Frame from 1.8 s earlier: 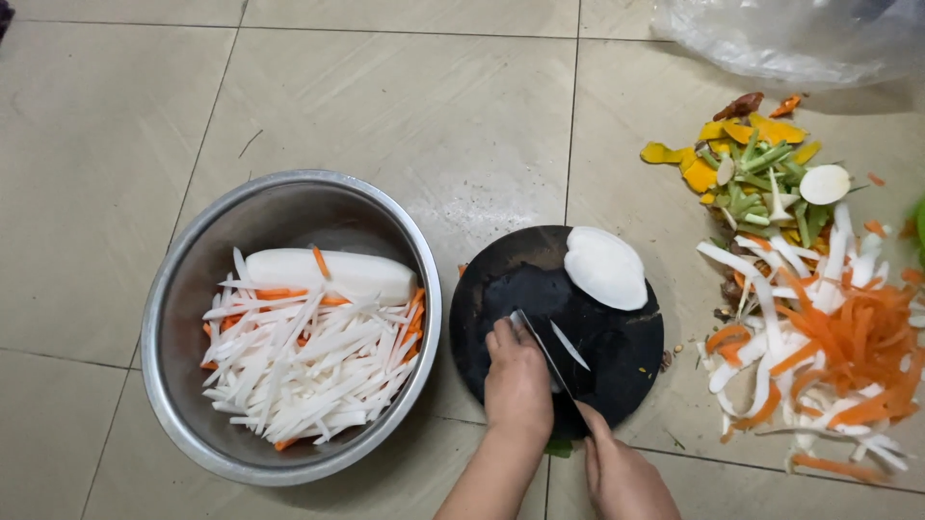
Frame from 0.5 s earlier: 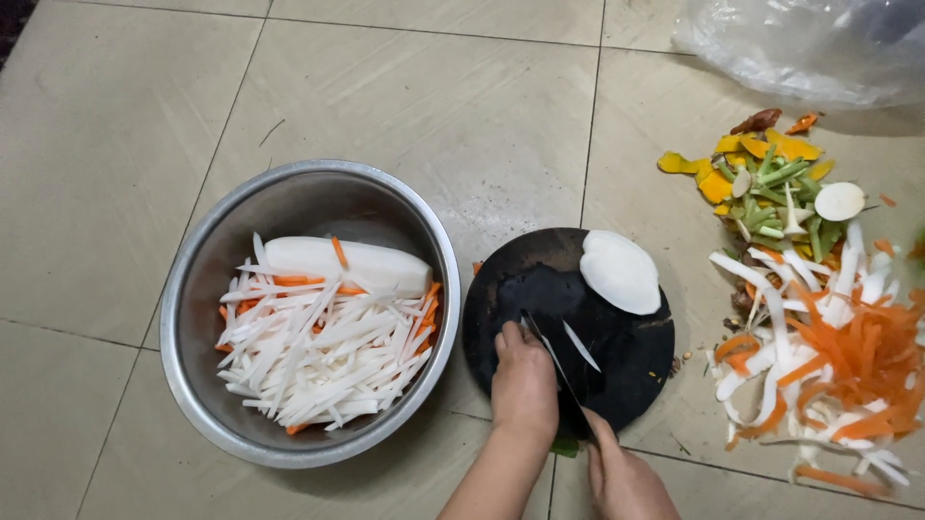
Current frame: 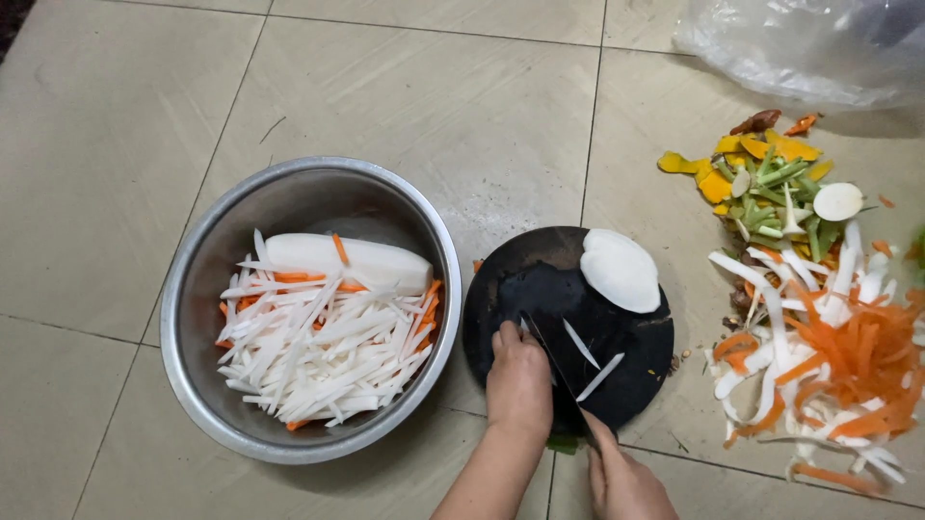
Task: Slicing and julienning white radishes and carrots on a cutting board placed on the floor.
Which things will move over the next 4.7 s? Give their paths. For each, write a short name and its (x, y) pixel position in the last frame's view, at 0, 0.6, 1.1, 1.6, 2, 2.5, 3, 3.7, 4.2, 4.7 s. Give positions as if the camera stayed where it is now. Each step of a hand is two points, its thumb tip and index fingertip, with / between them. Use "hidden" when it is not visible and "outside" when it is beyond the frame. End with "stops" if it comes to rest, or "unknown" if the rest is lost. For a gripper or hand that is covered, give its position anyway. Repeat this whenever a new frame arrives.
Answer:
cleaver with wooden handle: (569, 390) (562, 367) (564, 386) (594, 380) (682, 427) (687, 426) (605, 399) (388, 451) (473, 438) (662, 379)
white radish slice: (539, 350) (540, 347) (541, 351) (609, 364) (661, 373) (660, 371) (557, 335) (300, 356) (284, 336) hidden
thin white radish strips: (588, 358) (588, 358) (588, 358) (588, 358) (604, 362) (632, 368) (456, 297) hidden hidden hidden
left hand: (528, 357)/(529, 343) (530, 355)/(530, 349) (529, 359)/(528, 350) (539, 360)/(532, 335) (571, 348)/(556, 334) (589, 382)/(587, 369) (424, 320)/(417, 297) (291, 395)/(287, 378) (254, 339)/(268, 308) (495, 313)/(512, 303)
right hand: (599, 465)/(588, 411) (589, 436)/(583, 393) (592, 462)/(586, 413) (622, 450)/(636, 415) (694, 495)/(731, 479) (697, 494)/(744, 471) (631, 473)/(668, 418) (442, 488)/(422, 419) (522, 494)/(526, 421) (661, 454)/(688, 431)

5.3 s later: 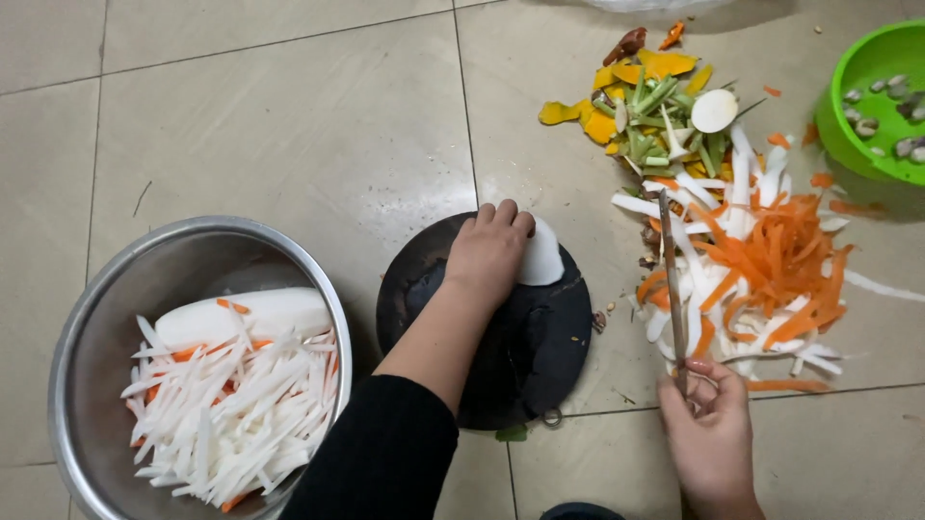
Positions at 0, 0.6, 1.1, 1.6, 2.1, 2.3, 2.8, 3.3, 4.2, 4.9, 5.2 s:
cleaver with wooden handle: (675, 306) (608, 339) (519, 376) (507, 380) (494, 360) (501, 369) (495, 369) (502, 379) (487, 374) (488, 376) (483, 365)
white radish slice: (532, 250) (468, 342) (463, 346) (466, 348) (467, 351) (464, 349) (469, 352) (468, 350) (460, 353) stops
left hand: (516, 241)/(521, 226) (450, 366)/(460, 349) (477, 384)/(436, 323) (458, 353)/(438, 326) (457, 357)/(436, 323) (457, 356)/(436, 326) (457, 357)/(437, 325) (455, 338)/(427, 323) (440, 338)/(428, 328) (446, 354)/(431, 329) (444, 353)/(434, 338)
right hand: (667, 385)/(689, 367) (613, 415)/(628, 373) (555, 437)/(539, 388) (560, 453)/(538, 396) (540, 425)/(520, 380) (547, 437)/(531, 390) (539, 429)/(523, 387) (553, 449)/(532, 399) (531, 433)/(516, 390) stops

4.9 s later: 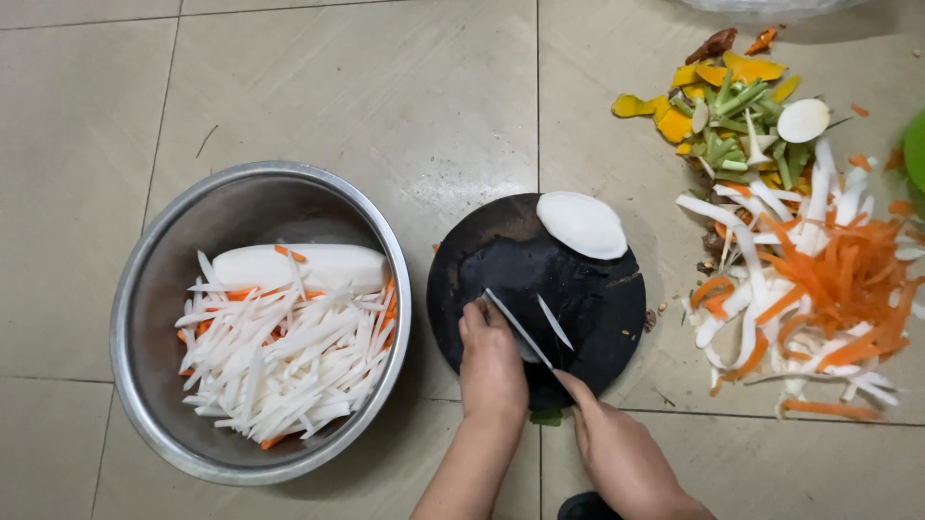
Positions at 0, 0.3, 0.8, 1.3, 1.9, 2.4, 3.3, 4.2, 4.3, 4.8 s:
cleaver with wooden handle: (538, 355) (535, 344) (532, 350) (539, 364) (538, 366) (535, 359) (670, 367) (568, 361) (486, 376) (366, 433)
white radish slice: (515, 331) (511, 330) (511, 333) (508, 333) (506, 332) (507, 337) (638, 312) (509, 299) (420, 332) (282, 387)
thin white radish strips: (555, 322) (555, 322) (555, 322) (555, 322) (555, 322) (555, 322) (555, 322) (362, 295) (275, 305) hidden
left hand: (501, 328)/(487, 301) (500, 325)/(490, 311) (499, 331)/(491, 311) (494, 331)/(493, 319) (494, 337)/(497, 327) (495, 338)/(498, 334) (509, 344)/(502, 322) (369, 323)/(374, 314) (294, 331)/(289, 302) (272, 422)/(281, 392)
right hand: (577, 422)/(565, 379) (575, 417)/(561, 374) (568, 412)/(556, 372) (580, 432)/(563, 386) (580, 432)/(561, 384) (571, 422)/(558, 381) (697, 434)/(722, 396) (597, 423)/(618, 358) (533, 429)/(544, 363) (426, 463)/(408, 408)

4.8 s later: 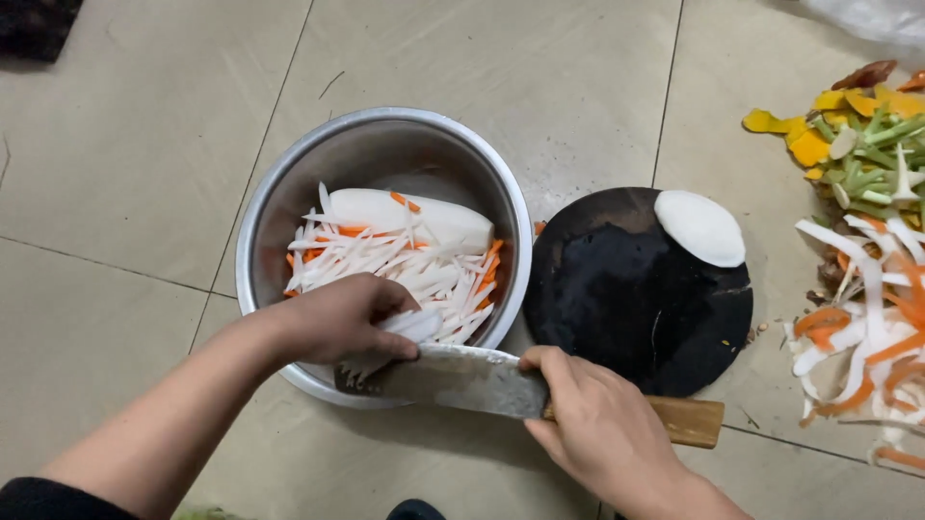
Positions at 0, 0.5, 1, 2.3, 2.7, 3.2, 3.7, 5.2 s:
cleaver with wooden handle: (484, 386) (622, 398) (898, 428) (799, 322) (749, 310) (685, 306) (676, 320) (678, 310)
white radish slice: (409, 326) (364, 276) hidden hidden hidden hidden hidden hidden
white radish slice: (699, 228) (699, 228) (699, 228) (644, 301) (653, 290) stops
left hand: (402, 356)/(405, 332) (328, 282)/(348, 261) (454, 242)/(456, 202) (632, 285)/(639, 272) (617, 297)/(635, 263) (637, 330)/(620, 269) (629, 294)/(620, 262) (622, 302)/(613, 271)
right hand: (539, 426)/(532, 370) (676, 479)/(701, 412) outside (814, 404)/(819, 381) (783, 378)/(772, 342) (736, 380)/(717, 331) (716, 387)/(706, 340) (716, 374)/(700, 341)

